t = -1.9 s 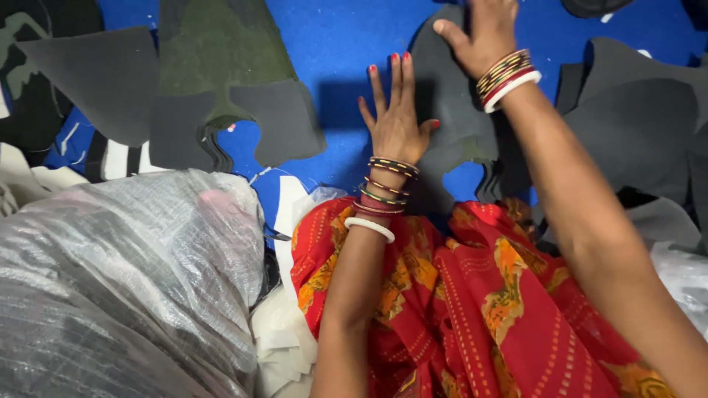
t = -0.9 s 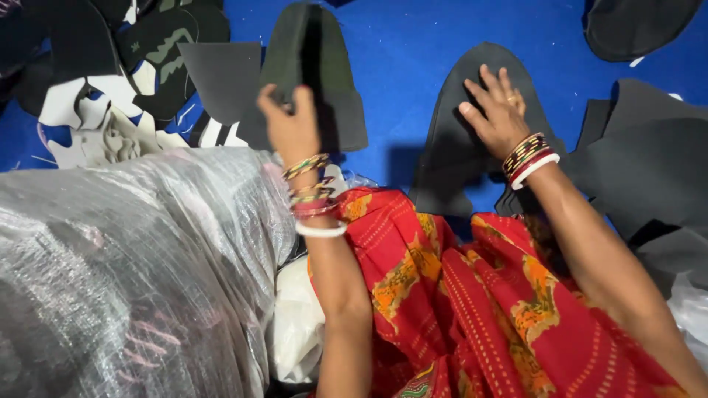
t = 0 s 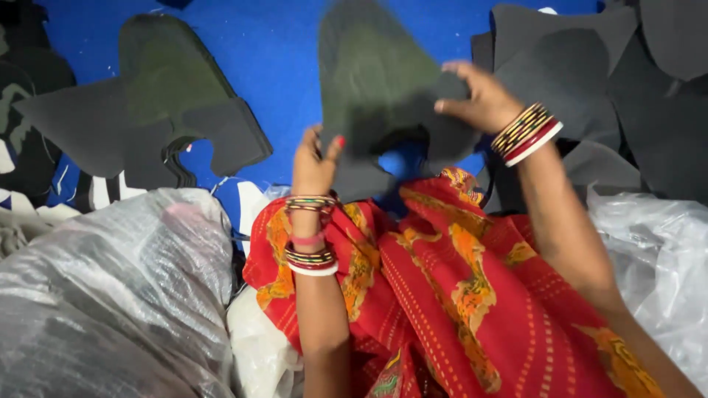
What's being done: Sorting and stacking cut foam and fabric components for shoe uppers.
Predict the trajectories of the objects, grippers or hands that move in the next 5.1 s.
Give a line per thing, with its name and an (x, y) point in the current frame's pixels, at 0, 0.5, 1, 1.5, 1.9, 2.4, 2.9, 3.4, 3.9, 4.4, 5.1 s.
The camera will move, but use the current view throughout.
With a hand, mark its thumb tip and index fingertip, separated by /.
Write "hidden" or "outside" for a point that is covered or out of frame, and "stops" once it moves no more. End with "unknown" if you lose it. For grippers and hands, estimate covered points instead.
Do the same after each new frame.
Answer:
green and grey shoe upper: (378, 88) (394, 130) stops
dark grey foam toe piece: (559, 83) (531, 93) (523, 80) (388, 90) (390, 67) (389, 66) (389, 70) (386, 58) stops
left hand: (337, 139)/(317, 127) (385, 166)/(332, 109) (415, 134)/(360, 73) (355, 112)/(334, 85) (353, 90)/(333, 64) (344, 104)/(333, 95) (338, 110)/(335, 106) (372, 106)/(354, 75) (386, 104)/(357, 70) (379, 106)/(354, 71) (399, 105)/(365, 68)
right hand: (438, 108)/(441, 68) (528, 93)/(574, 63) (541, 69)/(565, 49) (417, 75)/(431, 45) (416, 58)/(429, 29) (428, 66)/(446, 49) (441, 72)/(444, 59) (375, 108)/(379, 71) (382, 114)/(405, 65) (363, 119)/(376, 71) unknown

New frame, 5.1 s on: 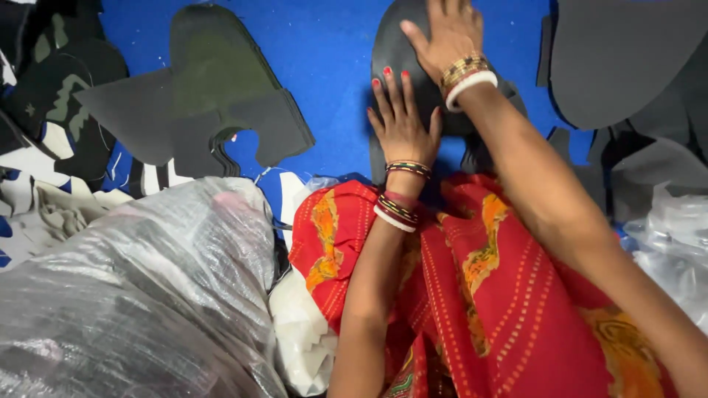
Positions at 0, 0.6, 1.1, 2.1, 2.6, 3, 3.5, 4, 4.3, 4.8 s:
green and grey shoe upper: (229, 86) (229, 86) (224, 89) (413, 94) (437, 132) stops
dark grey foam toe piece: (619, 55) (619, 55) (619, 55) (619, 55) (613, 57) (533, 86) (433, 96) (421, 70) (418, 65) (426, 65)
left hand: (439, 108)/(403, 71) (303, 89)/(295, 70) (207, 131)/(164, 130) (388, 165)/(348, 142) (434, 159)/(360, 107) (478, 148)/(422, 71) (399, 131)/(381, 103) (390, 104)/(367, 72) (383, 108)/(357, 92) (368, 118)/(366, 120)

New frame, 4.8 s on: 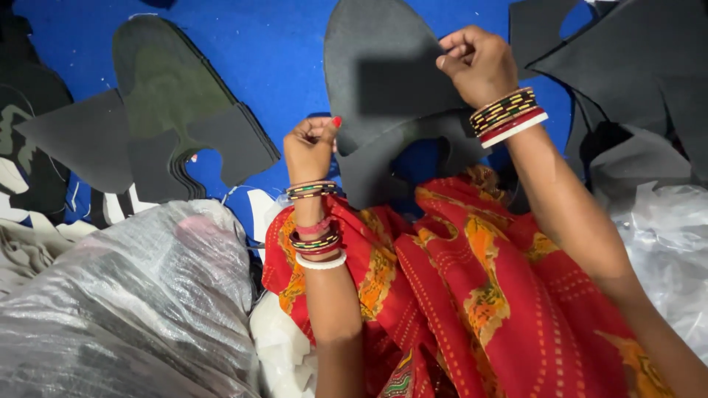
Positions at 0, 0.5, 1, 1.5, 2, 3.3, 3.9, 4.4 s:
left hand: (335, 121)/(335, 123) (335, 118)/(334, 120) (365, 122)/(365, 69) (373, 109)/(355, 72) (392, 111)/(360, 68) (409, 105)/(361, 71) (390, 102)/(379, 64) (405, 109)/(375, 74)
right hand: (442, 60)/(447, 47) (439, 56)/(446, 49) (438, 54)/(446, 46) (356, 136)/(363, 87) (380, 122)/(397, 68) (451, 73)/(465, 72) (382, 120)/(387, 75) (333, 116)/(319, 82)

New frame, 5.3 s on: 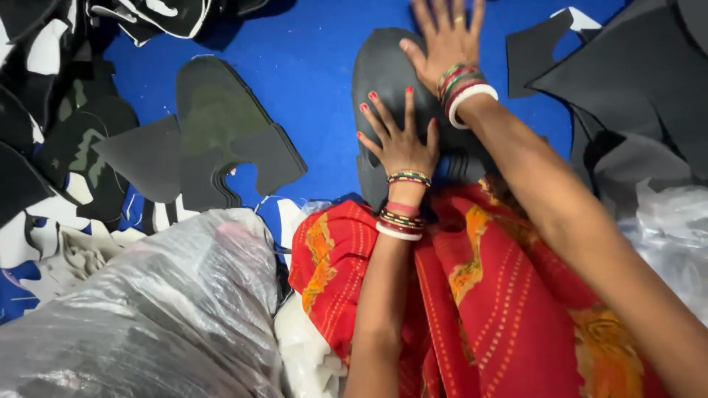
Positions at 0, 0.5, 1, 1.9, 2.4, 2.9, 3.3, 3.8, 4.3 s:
green and grey shoe upper: (229, 127) (229, 127) (229, 127) (247, 135) (292, 108) (427, 104) (418, 100) stops
dark grey foam toe piece: (631, 88) (631, 88) (631, 88) (631, 88) (631, 88) (631, 88) (631, 88) outside (424, 113)
left hand: (437, 128)/(410, 94) (448, 143)/(403, 101) (440, 126)/(400, 98) (233, 168)/(194, 176) (251, 184)/(235, 165) (380, 158)/(362, 146) (403, 168)/(337, 123) (402, 153)/(340, 120) (395, 156)/(389, 125)
right hand: (402, 47)/outside (361, 103)/(371, 49) (354, 100)/(352, 54) (384, 122)/(384, 72) (391, 121)/(384, 48) (482, 119)/(495, 85) (511, 110)/(528, 64) (611, 62)/(608, 54) (466, 113)/(484, 69)

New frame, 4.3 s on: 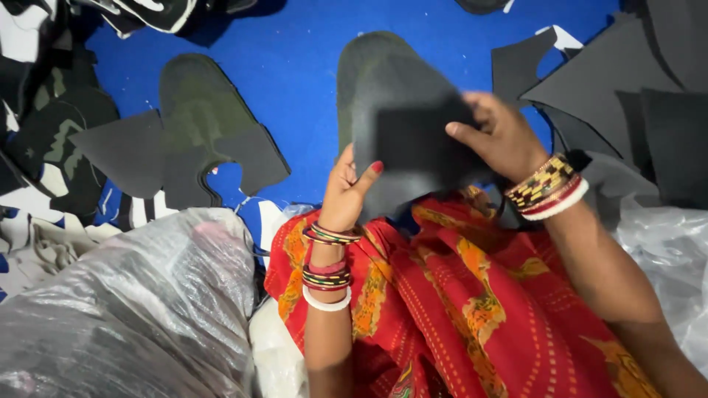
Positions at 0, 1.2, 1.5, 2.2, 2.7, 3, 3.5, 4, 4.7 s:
dark grey foam toe piece: (412, 127) (398, 89) (402, 92) (397, 80) stops
left hand: (382, 167)/(377, 136) (346, 131)/(344, 131) (349, 132)/(348, 131) (382, 128)/(370, 98) (398, 129)/(372, 95) (400, 130)/(372, 95) (399, 131)/(374, 96) (405, 132)/(377, 102) (404, 123)/(378, 88)
right hand: (452, 130)/(471, 88) (446, 89)/(453, 77) (453, 88)/(455, 78) (356, 157)/(361, 106) (386, 144)/(404, 95) (400, 130)/(431, 85) (375, 118)/(385, 73) (356, 92)/(351, 53) (382, 62)/(392, 24)

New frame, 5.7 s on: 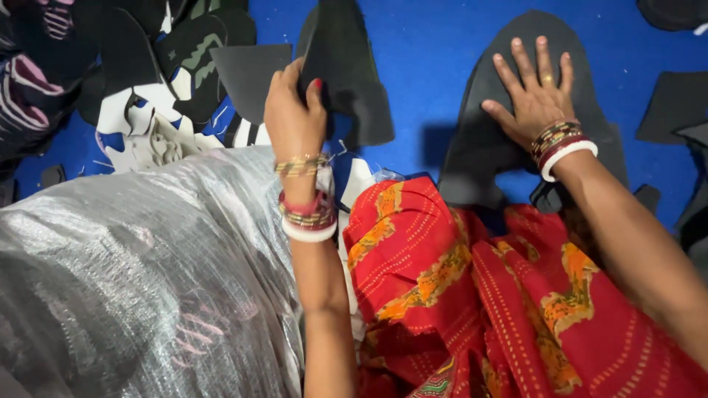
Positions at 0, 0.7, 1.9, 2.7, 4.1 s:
green and grey shoe upper: (341, 72) (514, 131) (539, 128) stops
dark grey foam toe piece: outside outside (663, 179) (573, 101) (526, 98)
dark grey foam toe piece: hidden hidden (683, 186) outside outside
left hand: (316, 84)/(303, 63) (453, 191)/(431, 165) (658, 226)/(660, 184) (470, 151)/(473, 123) (464, 122)/(459, 109)
right hand: (486, 104)/(499, 57) (576, 177)/(600, 164) (666, 249)/(690, 225) outside (549, 102)/(584, 78)

